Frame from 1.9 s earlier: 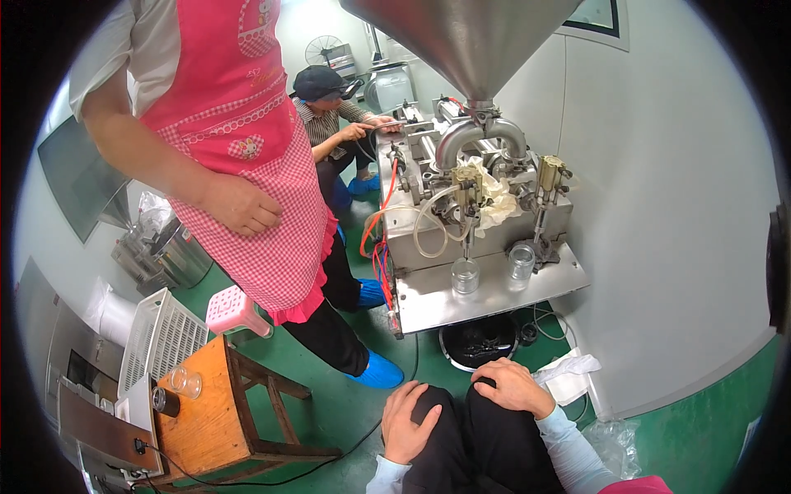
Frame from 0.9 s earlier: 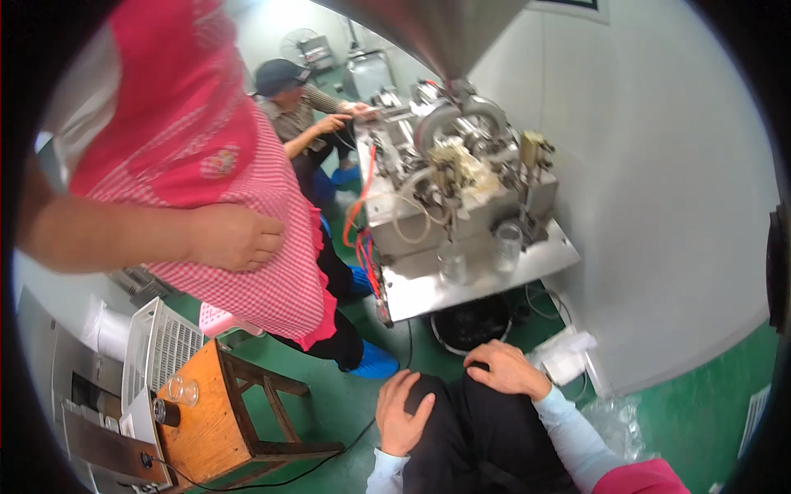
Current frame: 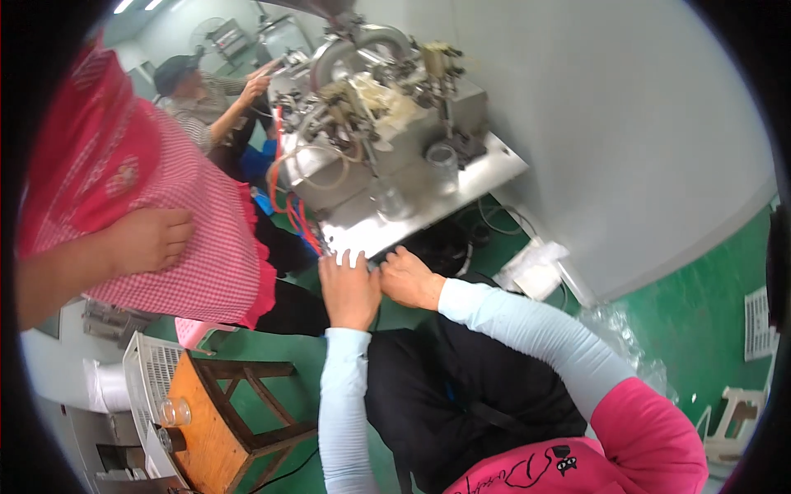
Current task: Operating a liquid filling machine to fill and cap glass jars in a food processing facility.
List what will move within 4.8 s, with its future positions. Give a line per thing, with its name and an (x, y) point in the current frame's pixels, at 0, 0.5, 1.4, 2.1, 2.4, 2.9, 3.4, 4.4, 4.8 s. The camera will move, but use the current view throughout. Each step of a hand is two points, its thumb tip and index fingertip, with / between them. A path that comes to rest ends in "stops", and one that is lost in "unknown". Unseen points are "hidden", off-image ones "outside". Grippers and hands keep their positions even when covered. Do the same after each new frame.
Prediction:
left hand: (377, 273)/(364, 256) (402, 301)/(399, 295) (381, 269)/(377, 271) (346, 225)/(356, 219) (354, 276)/(363, 269) (333, 271)/(337, 269) (338, 270)/(343, 270) (339, 278)/(344, 274) (335, 277)/(342, 275)
right hand: (396, 286)/(399, 282) (417, 303)/(417, 301) (373, 284)/(377, 279) (370, 329)/(375, 332) (413, 237)/(409, 223) (394, 219)/(407, 176) (394, 222)/(408, 182) stops

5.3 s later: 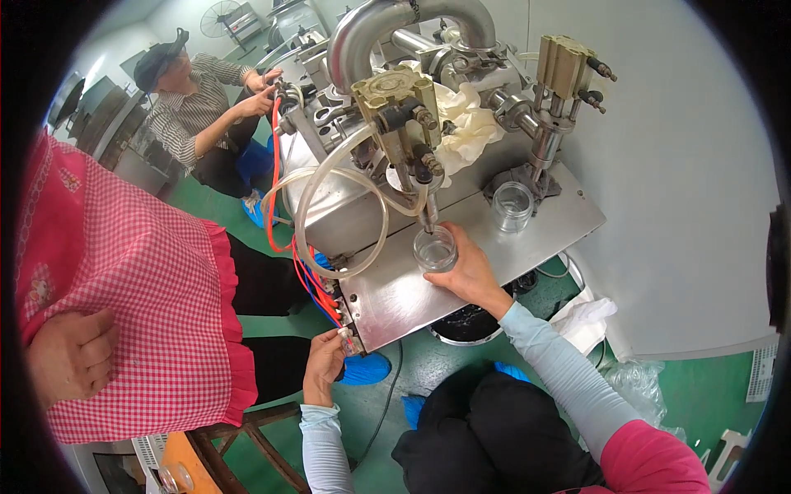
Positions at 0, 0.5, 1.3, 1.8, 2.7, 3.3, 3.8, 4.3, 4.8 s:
clear glass jar: (435, 249) (434, 251) (438, 250) (438, 260) (312, 348) (214, 300) (192, 266) hidden hidden
clear glass jar: (512, 206) (512, 206) (512, 206) (514, 208) (433, 268) (435, 280) stops
clear plastic bag: (637, 389) (637, 389) (637, 389) (637, 389) (637, 389) (637, 389) (637, 389) (637, 389) (616, 437)
left hand: (340, 330)/(349, 327) (335, 397)/(345, 380) (457, 462)/(462, 447) (429, 341)/(401, 310) (343, 341)/(294, 321) (254, 287)/(216, 263) (233, 253)/(190, 246) (155, 302)/(151, 289) (297, 372)/(287, 346)
right hand: (429, 272)/(442, 225) (429, 272)/(441, 225) (438, 272)/(451, 220) (503, 231)/(531, 186) (426, 284)/(441, 229) (460, 308)/(474, 253) (463, 304)/(469, 257) (486, 344)/(496, 298) (671, 425)/(669, 424)

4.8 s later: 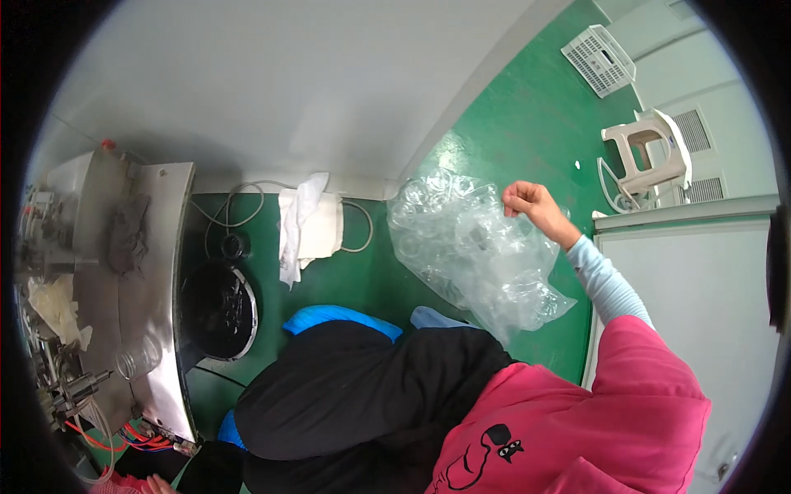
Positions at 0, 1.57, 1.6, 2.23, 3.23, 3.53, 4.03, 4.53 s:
clear plastic bag: (473, 251) (485, 237) (477, 240) (461, 250) (443, 263) (475, 238) (454, 249) (469, 242)
left hand: (153, 487)/(142, 478) outside outside (225, 493)/(200, 489) outside (233, 472)/(213, 464) (232, 472)/(218, 462) (235, 466)/(221, 455)
right hand: (514, 193)/(511, 193) (484, 228)/(479, 209) (483, 227)/(477, 210) (460, 260)/(448, 253) (430, 255)/(428, 239) (465, 237)/(463, 217) (392, 281)/(374, 268) (451, 243)/(443, 225)

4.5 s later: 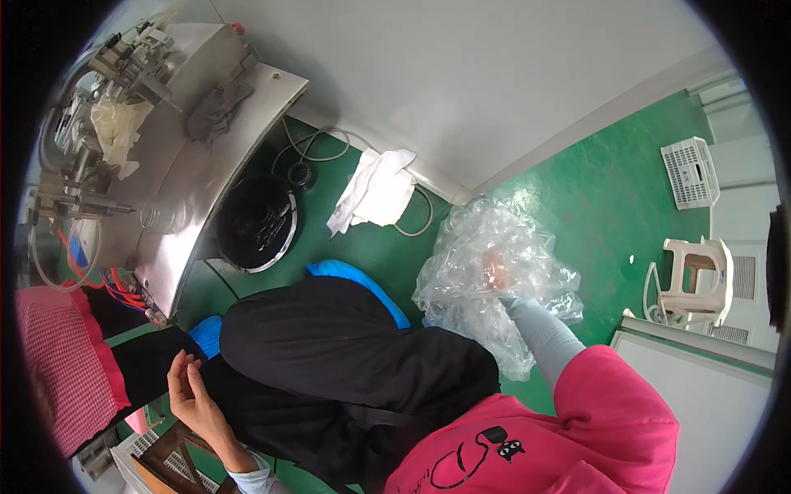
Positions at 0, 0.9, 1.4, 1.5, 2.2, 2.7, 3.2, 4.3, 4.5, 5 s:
clear plastic bag: (492, 279) (487, 254) (488, 268) (489, 270) (500, 278) (533, 280) (523, 270) (494, 246) stops
bunch of clear glass jars: hidden hidden hidden hidden hidden hidden (517, 258) (248, 120) (233, 138) (206, 151)
left hand: (187, 364)/(179, 349) (206, 353)/(198, 342) (202, 353)/(198, 345) (203, 354)/(198, 345) (188, 359)/(186, 347) (528, 376)/(538, 357) (439, 281)/(446, 238) (221, 340)/(198, 321) (221, 337)/(198, 318) (222, 335)/(199, 314)
right hand: (476, 272)/(477, 253) (482, 262)/(483, 249) (495, 282)/(502, 275) (482, 259)/(490, 253) (503, 261)/(505, 249) (515, 263)/(496, 247) (538, 259)/(522, 254) (263, 118)/(248, 118) (250, 141)/(235, 139) (215, 146)/(209, 147)

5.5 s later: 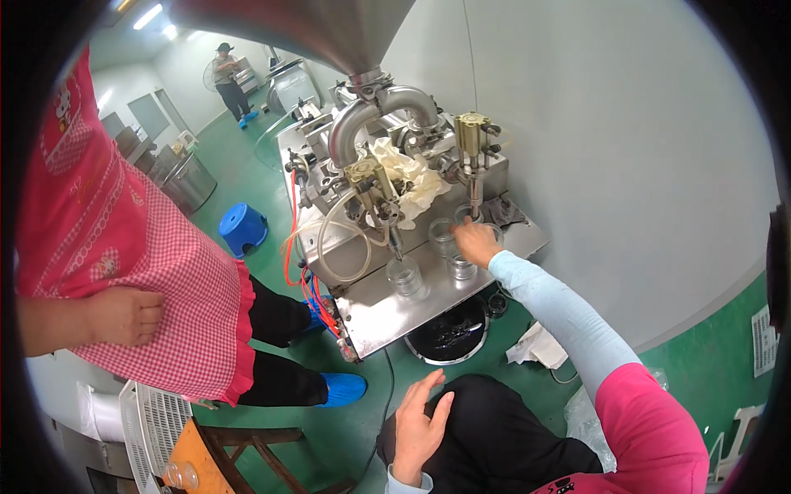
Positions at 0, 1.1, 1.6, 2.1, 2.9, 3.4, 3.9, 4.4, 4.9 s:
left hand: (448, 395)/(439, 370) (430, 412)/(413, 396) stops
right hand: (459, 242)/(457, 234) (442, 380)/(437, 385) (488, 374)/(480, 375) unknown

